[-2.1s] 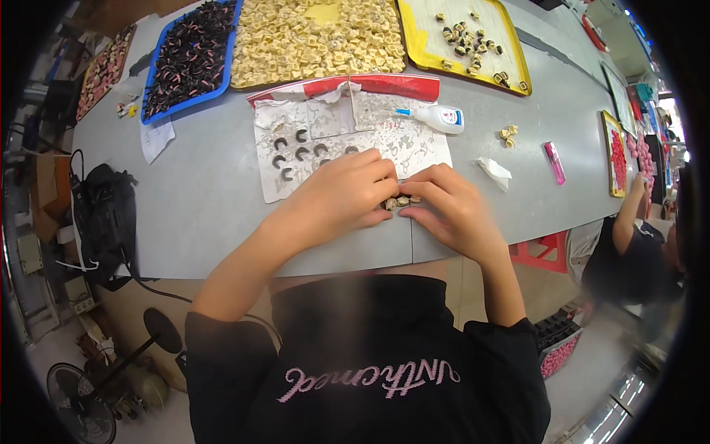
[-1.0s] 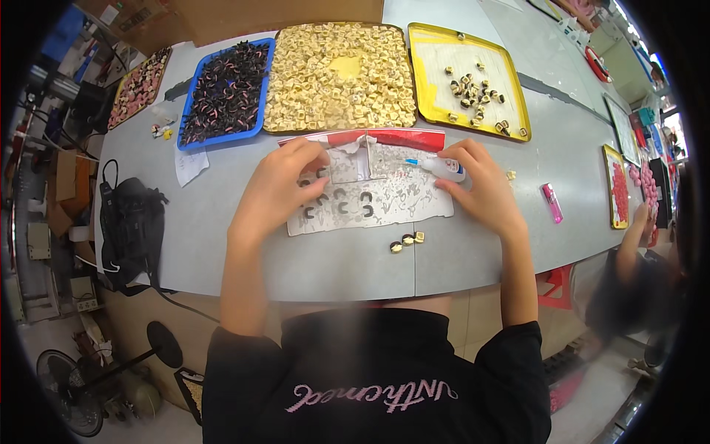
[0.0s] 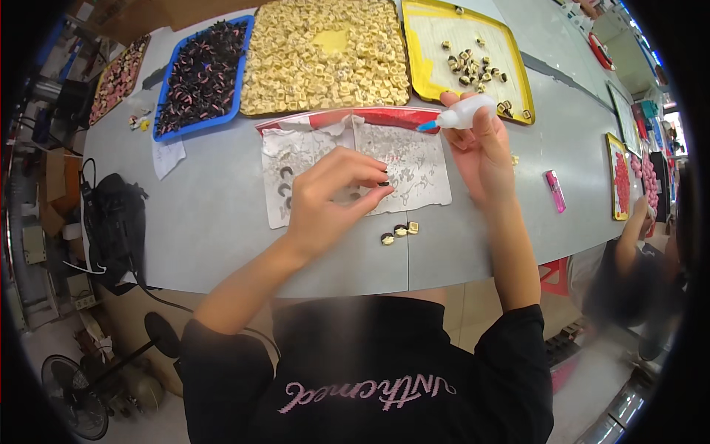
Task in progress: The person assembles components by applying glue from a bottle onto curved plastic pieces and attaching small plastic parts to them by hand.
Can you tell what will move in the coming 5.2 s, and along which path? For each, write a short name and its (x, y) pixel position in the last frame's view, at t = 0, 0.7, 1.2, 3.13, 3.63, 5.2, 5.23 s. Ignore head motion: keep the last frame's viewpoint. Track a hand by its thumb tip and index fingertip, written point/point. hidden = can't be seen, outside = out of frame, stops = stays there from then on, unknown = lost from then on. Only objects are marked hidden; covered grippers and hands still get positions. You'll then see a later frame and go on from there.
white glue bottle with blue nozzle: (466, 112) (446, 132) (442, 134) (482, 111) (440, 175) stops
black curved plastic piece: (384, 182) (385, 185) (387, 186) (380, 185) (367, 184) (398, 212) (398, 214)
small cream plastic part: (505, 165) (505, 165) (505, 165) (505, 165) (505, 165) (407, 211) (407, 213)
left hand: (381, 190)/(380, 178) (391, 194)/(378, 171) (385, 199)/(373, 173) (384, 197)/(366, 171) (376, 195)/(359, 172) (398, 219)/(388, 205) (398, 220)/(388, 207)
right hand: (484, 107)/(459, 99) (473, 113)/(441, 126) (465, 116)/(435, 129) (501, 107)/(479, 104) (455, 186)/(459, 169) (408, 216)/(415, 201) (408, 217)/(416, 201)

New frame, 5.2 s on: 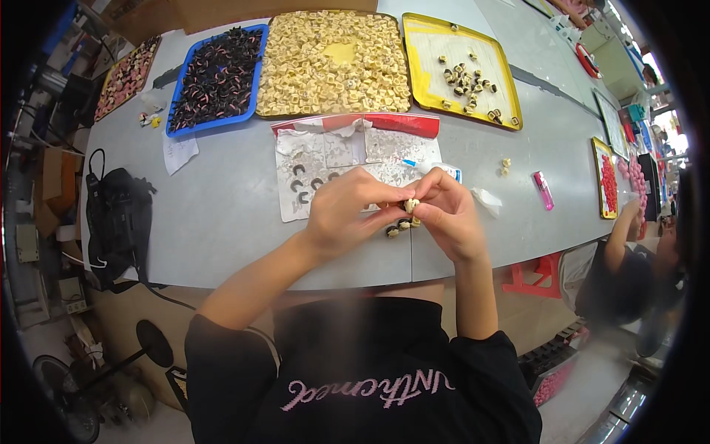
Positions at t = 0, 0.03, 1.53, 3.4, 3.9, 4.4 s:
black curved plastic piece: (404, 205) (404, 206) (405, 247) (428, 211) stops
small cream plastic part: (412, 205) (411, 206) (411, 247) (429, 213) stops
left hand: (404, 211)/(398, 195) (404, 212)/(398, 196) (405, 249)/(410, 234) (370, 205)/(370, 195) (379, 200)/(372, 189) (369, 204)/(375, 187)
right hand: (413, 208)/(419, 195) (413, 209)/(420, 195) (412, 255)/(427, 206) unknown

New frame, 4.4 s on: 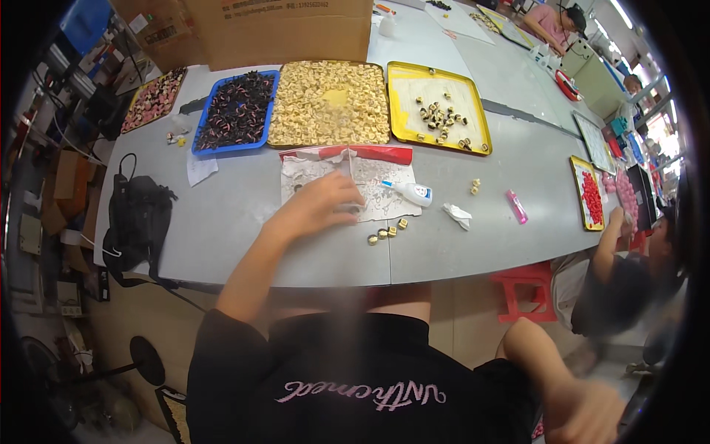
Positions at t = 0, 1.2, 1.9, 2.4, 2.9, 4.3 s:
white glue bottle with blue nozzle: (415, 193) (415, 193) (414, 191) (435, 162) (424, 155) (415, 163)
left hand: (355, 219)/(360, 204) (366, 209)/(368, 193) (353, 217)/(350, 215) (371, 198)/(375, 188) (384, 211)/(373, 188) (384, 212)/(358, 187)

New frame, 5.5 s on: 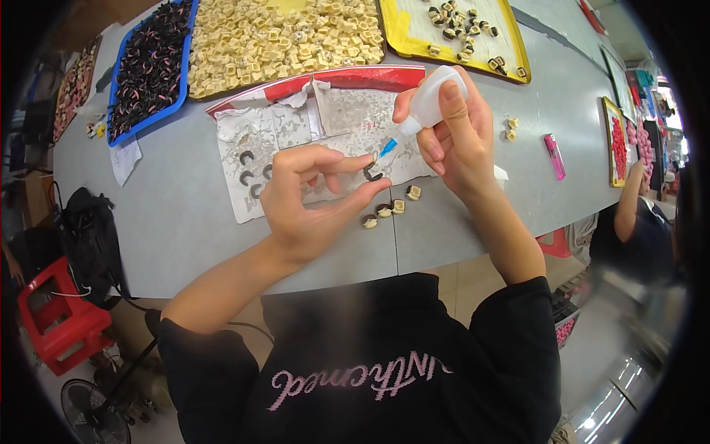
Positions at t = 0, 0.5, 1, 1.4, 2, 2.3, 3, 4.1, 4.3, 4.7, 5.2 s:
white glue bottle with blue nozzle: (433, 100) (453, 82) (408, 147) (421, 145) stops
black curved plastic piece: (372, 172) (362, 165) (353, 168) (365, 161) (384, 212) (383, 225) (395, 244) (395, 280) (395, 268) (397, 267) (407, 212)
small cream plastic part: (510, 135) (510, 135) (510, 135) (484, 157) (417, 206) (403, 214) (404, 242) (402, 279) (402, 266) (404, 266) (407, 213)
left hand: (370, 187)/(329, 157) (373, 178)/(322, 150) (362, 177)/(327, 155) (364, 169)/(333, 147) (393, 213)/(374, 191) (395, 222)/(382, 207) (400, 246)/(387, 231) (389, 266)/(401, 269) (394, 261)/(400, 257) (393, 255)/(406, 249) (317, 168)/(324, 152)
right hand: (457, 75)/(427, 90) (488, 69)/(452, 65) (423, 167)/(426, 148) (504, 129)/(516, 134) (417, 211)/(417, 187) (413, 214)/(412, 193) (409, 240)/(424, 198) (409, 287)/(420, 225) (408, 273)/(419, 223) (407, 263)/(420, 225) (414, 224)/(416, 218)

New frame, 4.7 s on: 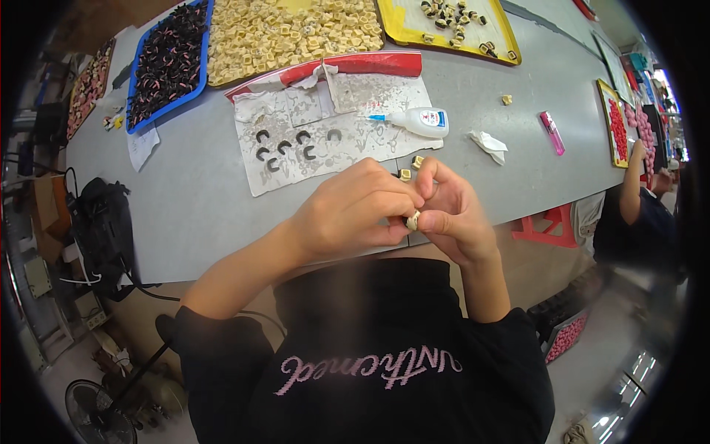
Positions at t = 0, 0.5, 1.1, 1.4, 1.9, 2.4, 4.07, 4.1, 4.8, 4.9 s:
white glue bottle with blue nozzle: (423, 121) (423, 121) (432, 116) (489, 70) (438, 66) (428, 76) (445, 63) (453, 60) (412, 123) (412, 123)
black curved plastic piece: (407, 222) (414, 183) stops
black curved plastic piece: (334, 134) (335, 135) (351, 137) (360, 139) (376, 141) (377, 144) (375, 143) (376, 140) (362, 133) (366, 133)
small cream plastic part: (414, 221) (415, 184) stops
left hand: (403, 220)/(415, 205) (329, 146)/(335, 130) (355, 149)/(370, 131) (366, 151)/(376, 128) (379, 154)/(348, 136) (379, 161)/(342, 136) (377, 159)/(331, 131) (379, 156)/(331, 129) (369, 147)/(328, 122) (372, 146)/(335, 121)
right hand: (417, 225)/(427, 189) (423, 198)/(424, 190) (438, 131)/(439, 109) (495, 67)/(477, 56) (473, 48)/(431, 63) (453, 57)/(424, 71) (473, 48)/(440, 59) (480, 46)/(445, 54) (485, 102)/(498, 90) (500, 101)/(511, 95)

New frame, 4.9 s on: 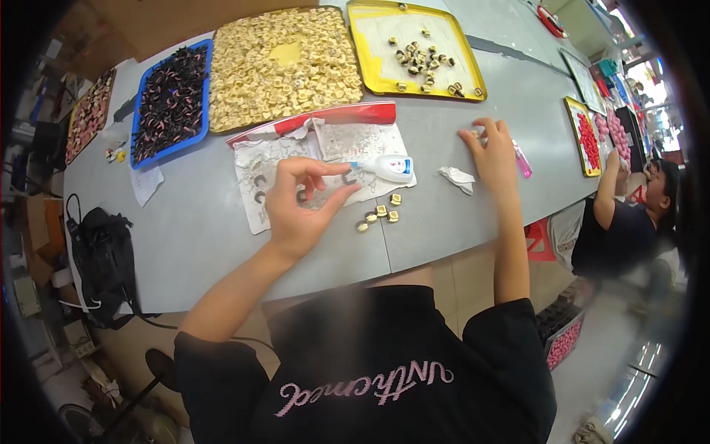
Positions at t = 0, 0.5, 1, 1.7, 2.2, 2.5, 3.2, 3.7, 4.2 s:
black curved plastic piece: (348, 178) (355, 185) (362, 200) (372, 213) (376, 244) (377, 245) (383, 240) (396, 196) (367, 192)
small cream plastic part: (477, 132) (396, 169) (369, 199) (376, 211) (380, 243) (381, 243) (387, 239) (397, 197) (369, 193)
left hand: (354, 188)/(323, 169) (363, 197)/(335, 177) (367, 211)/(340, 185) (371, 221)/(367, 202) (373, 249)/(375, 234) (377, 253)/(376, 236) (381, 245)/(382, 229) (325, 168)/(320, 158) (281, 130)/(276, 126)
right hand: (467, 135)/(477, 128) (402, 175)/(405, 159) (377, 197)/(376, 187) (381, 212)/(394, 179) (381, 250)/(393, 203) (383, 253)/(397, 204) (391, 240)/(397, 214) (403, 203)/(404, 190) (301, 101)/(296, 52)

